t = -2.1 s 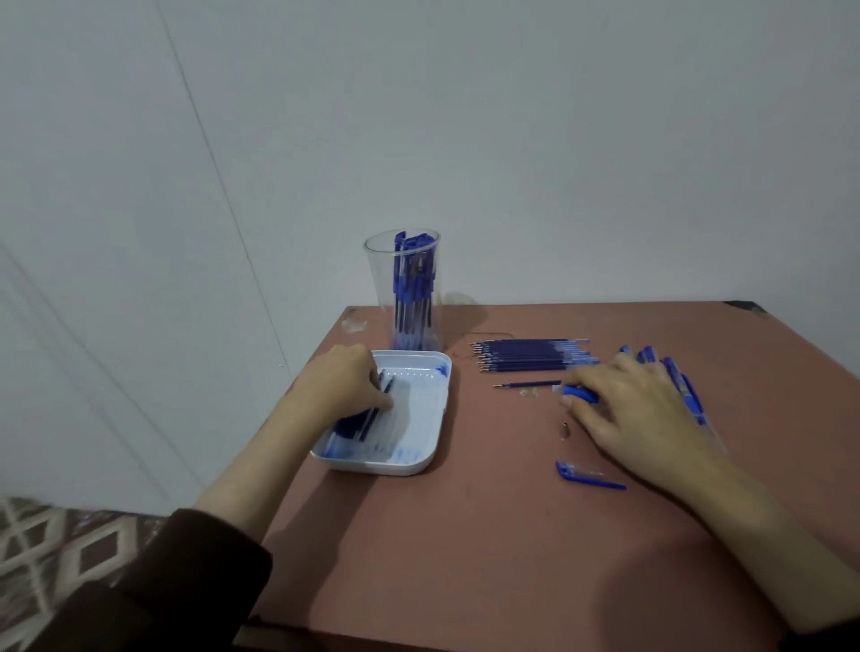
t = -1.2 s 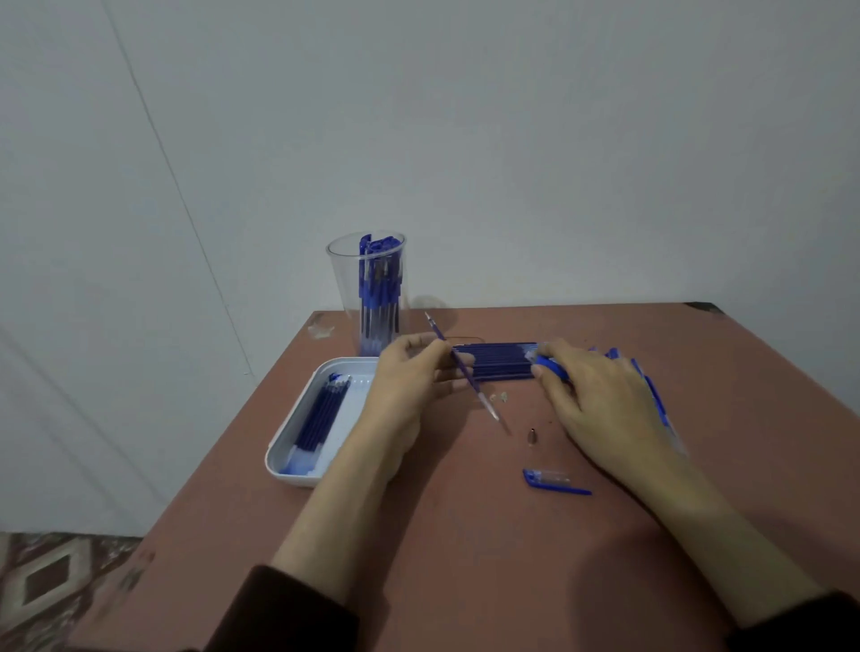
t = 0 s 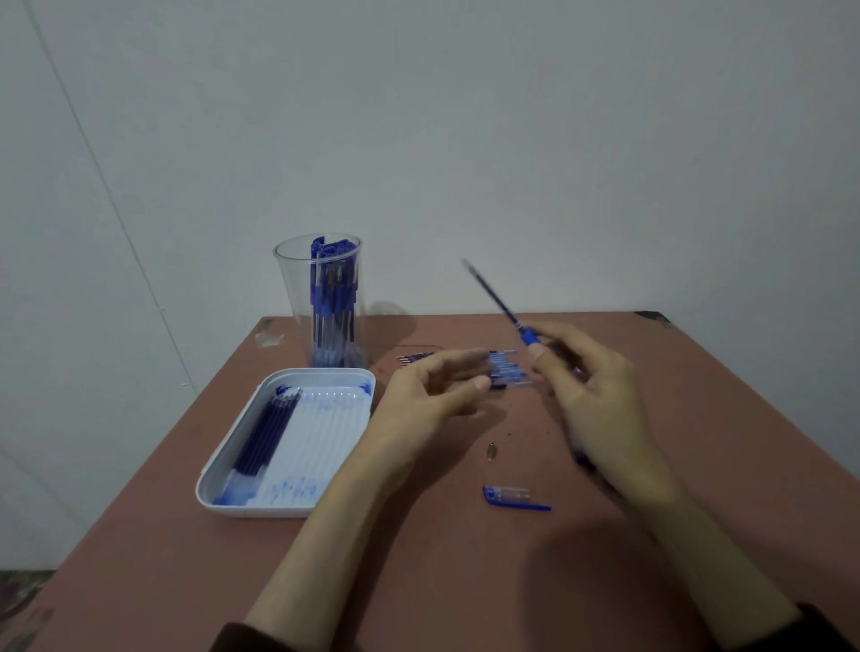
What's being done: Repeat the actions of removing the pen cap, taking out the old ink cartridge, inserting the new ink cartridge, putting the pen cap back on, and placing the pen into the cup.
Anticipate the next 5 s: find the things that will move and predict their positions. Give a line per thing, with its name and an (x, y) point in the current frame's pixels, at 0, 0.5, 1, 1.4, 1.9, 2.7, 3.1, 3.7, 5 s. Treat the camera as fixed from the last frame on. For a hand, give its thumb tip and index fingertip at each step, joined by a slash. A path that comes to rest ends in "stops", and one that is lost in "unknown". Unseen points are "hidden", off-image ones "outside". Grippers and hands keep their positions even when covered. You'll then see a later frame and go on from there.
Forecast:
blue gel pen: (564, 366) (573, 377) (548, 386) (545, 394) (525, 397) (518, 396) (529, 414) (557, 381) (539, 398)
clear pen cap with blue clip: (512, 499) (512, 499) (512, 499) (512, 499) (512, 499) (512, 499) (512, 499) (509, 454) (466, 396)
blue ink cartridge: (497, 300) (554, 309) hidden hidden hidden hidden hidden hidden hidden
metal pen tip cone: (492, 450) (497, 446) (465, 351) (475, 366) (473, 346) (479, 353) (474, 363) (501, 334) hidden
left hand: (487, 385)/(492, 358) (503, 446)/(510, 432) (463, 360)/(467, 347) (479, 372)/(478, 346) (476, 359)/(486, 353) (481, 355)/(495, 354) (485, 359)/(497, 360) (523, 460)/(516, 451) (490, 401)/(487, 386)
right hand: (532, 346)/(519, 331) (563, 334)/(545, 318) (506, 378)/(492, 360) (501, 383)/(487, 362) (496, 370)/(483, 366) (491, 377)/(484, 364) (494, 380)/(479, 387) (524, 360)/(515, 350) (499, 397)/(483, 390)

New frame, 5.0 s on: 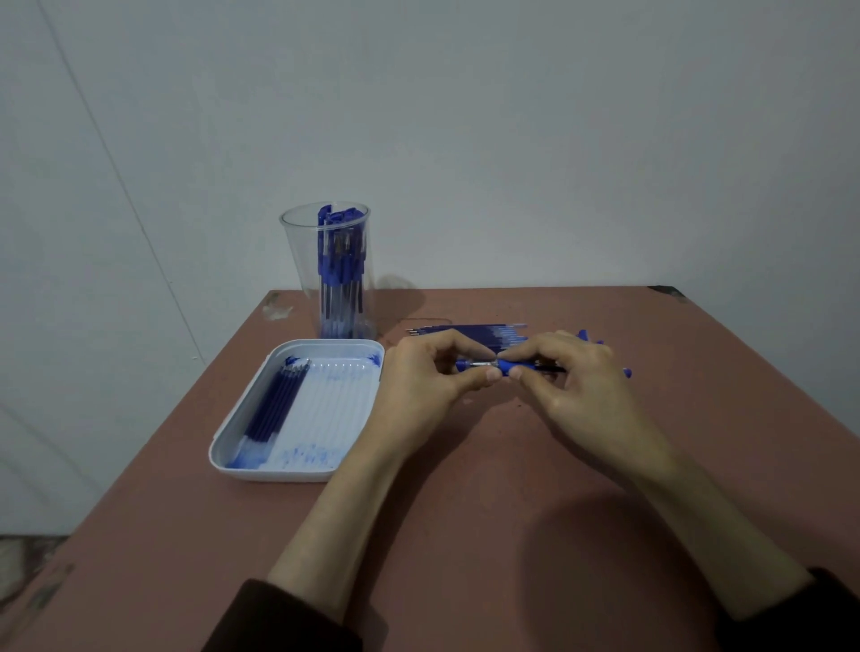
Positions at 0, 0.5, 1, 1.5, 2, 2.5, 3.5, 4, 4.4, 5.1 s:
blue gel pen: (551, 368) (398, 277) (304, 196) (323, 267) hidden hidden hidden hidden hidden hidden
clear pen cap with blue clip: (476, 366) (346, 232) (290, 138) hidden hidden hidden hidden hidden hidden hidden
blue gel pen: hidden hidden hidden hidden hidden (631, 368) (655, 418) (660, 374) (573, 357) (583, 384)
clear pen cap with blue clip: hidden hidden hidden hidden hidden hidden hidden (647, 337) (524, 326) (484, 359)
left hand: (501, 370)/(497, 356) (359, 242)/(357, 237) (296, 143)/(279, 107) (329, 199)/(314, 230) (485, 330)/(489, 324) (487, 360)/(494, 350) (484, 365)/(491, 356) (481, 362)/(487, 353) (474, 347)/(476, 331) (496, 358)/(504, 347)
right hand: (509, 367)/(493, 360) (504, 371)/(483, 335) (498, 380)/(481, 354) (501, 377)/(482, 357) (626, 343)/(620, 336) (631, 362)/(640, 380) (636, 372)/(653, 340) (672, 364)/(673, 336) (546, 348)/(535, 341) (498, 368)/(510, 366)

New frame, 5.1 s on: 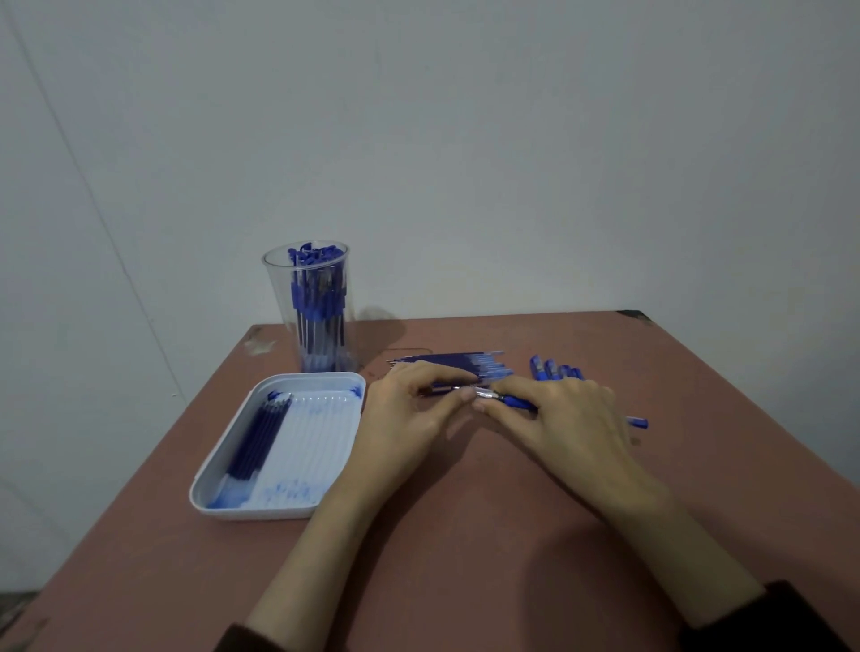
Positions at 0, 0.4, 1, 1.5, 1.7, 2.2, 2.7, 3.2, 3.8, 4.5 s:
blue gel pen: (554, 410) (566, 374) (507, 423) (510, 391) (508, 387) (520, 399) (519, 397) (523, 398) (548, 386) (534, 387)
clear pen cap with blue clip: (460, 390) (491, 451) (493, 464) stops
metal pen tip cone: (484, 393) (511, 338) (460, 358) (476, 346) (466, 356) (458, 373) (455, 382) (453, 370) (474, 435) (478, 440)
blue ink cartridge: hidden hidden hidden hidden hidden hidden hidden hidden (493, 349) (449, 390)
left hand: (472, 387)/(478, 377) (502, 438)/(500, 437) (467, 372)/(491, 359) (459, 358)/(459, 333) (461, 371)/(457, 337) (460, 364)/(461, 367) (460, 358)/(456, 386) (454, 358)/(461, 366) (482, 437)/(494, 408) (461, 387)/(471, 372)
right hand: (473, 398)/(486, 394) (530, 362)/(529, 353) (483, 375)/(470, 406) (490, 368)/(483, 371) (481, 379)/(479, 373) (475, 396)/(475, 380) (477, 401)/(477, 384) (478, 389)/(476, 374) (510, 369)/(509, 358) (501, 397)/(490, 384)

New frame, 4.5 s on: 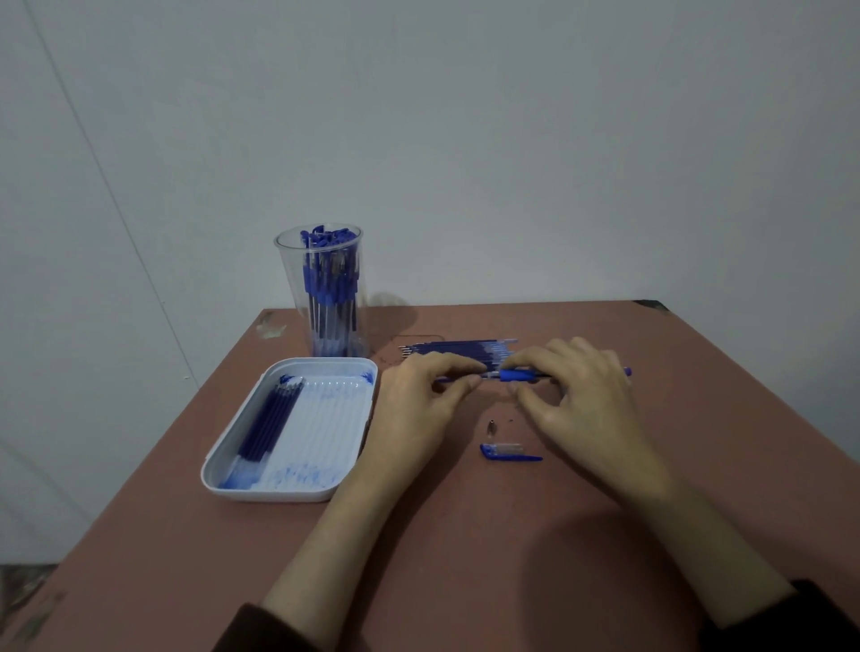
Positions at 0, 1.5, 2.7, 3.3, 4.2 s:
blue gel pen: (551, 375) (573, 372) (539, 383) (542, 384) (566, 384)
blue ink cartridge: (464, 376) (464, 359) hidden hidden hidden
blue ink cartridge: hidden hidden (325, 357) (414, 336) (511, 271)
left hand: (476, 374)/(487, 359) (415, 352)/(425, 337) (313, 363)/(301, 376) (407, 328)/(420, 329) (496, 391)/(509, 380)
right hand: (517, 384)/(505, 371) (538, 371)/(528, 359) (513, 387)/(504, 374) (509, 381)/(500, 367) (542, 337)/(531, 325)

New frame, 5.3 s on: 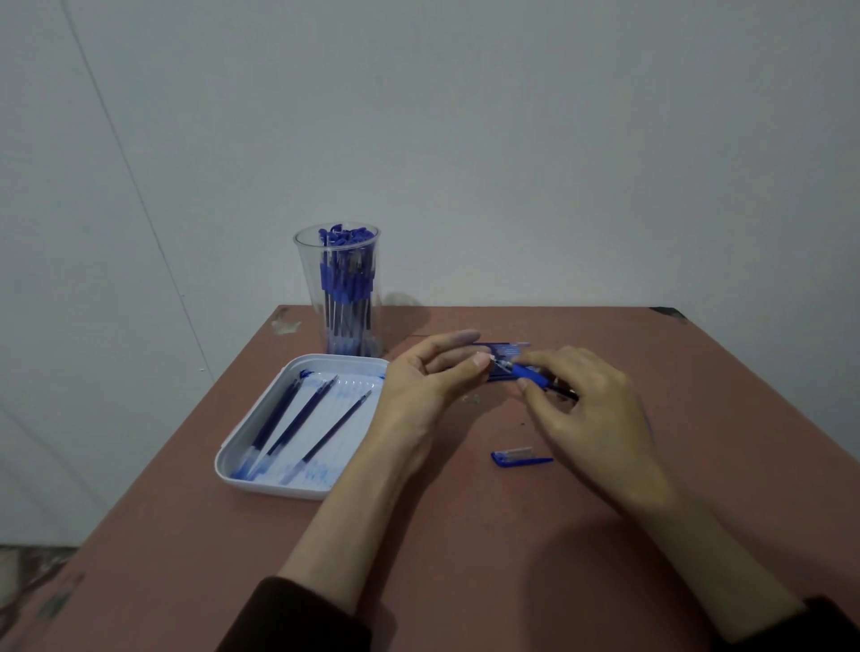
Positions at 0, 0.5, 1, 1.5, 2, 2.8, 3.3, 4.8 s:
blue gel pen: (562, 390) (535, 394) (551, 393) (543, 409) (545, 414) (572, 376) (559, 383) (325, 207)
clear pen cap with blue clip: (519, 457) (519, 457) (519, 457) (519, 457) (519, 457) (484, 398) (474, 385) (268, 157)
metal pen tip cone: (490, 358) (491, 337) (506, 330) (498, 342) (502, 350) (511, 349) (499, 384) hidden
left hand: (487, 362)/(483, 335) (509, 350)/(499, 332) (499, 347)/(506, 339) (501, 350)/(515, 344) (506, 341)/(510, 350) (500, 405)/(501, 390) (497, 391)/(497, 371) (297, 177)/(277, 141)
right hand: (522, 380)/(513, 362) (516, 361)/(493, 355) (525, 355)/(503, 353) (519, 361)/(503, 390) (509, 372)/(496, 365) (540, 363)/(526, 345) (526, 387)/(512, 379) (501, 395)/(484, 352)

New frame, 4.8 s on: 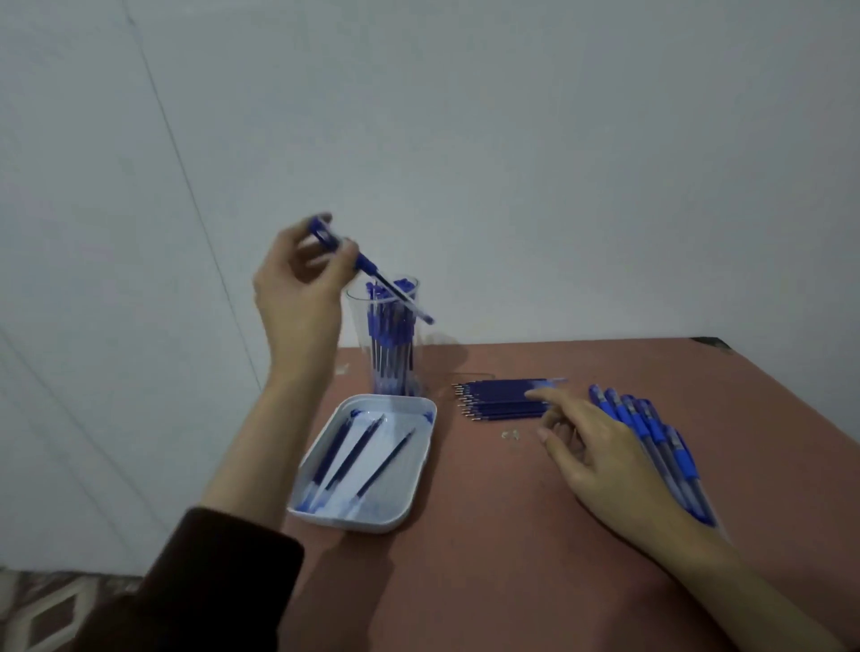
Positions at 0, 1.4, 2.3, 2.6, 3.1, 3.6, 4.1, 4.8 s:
blue gel pen: (375, 273) (371, 332) stops
clear pen cap with blue clip: (329, 237) (365, 298) stops
blue gel pen: (699, 489) (699, 489) (647, 415) (607, 450) (641, 428) (602, 417) (574, 455) (584, 437)
clear pen cap with blue clip: (676, 444) (676, 444) (600, 395) (539, 432) (538, 433) (569, 496) stops
left hand: (351, 250)/(335, 222) (523, 431)/(527, 415) (513, 422)/(523, 396) (518, 431)/(530, 404) (529, 438)/(538, 421) (553, 429)/(561, 403) (531, 408)/(540, 404) (527, 410)/(522, 378)
right hand: (539, 433)/(519, 392) (694, 420)/(689, 421) (605, 399)/(588, 381) (532, 433)/(528, 424) (595, 417)/(584, 390) (563, 399)/(548, 398) (540, 412)/(520, 432) (536, 423)/(534, 410)

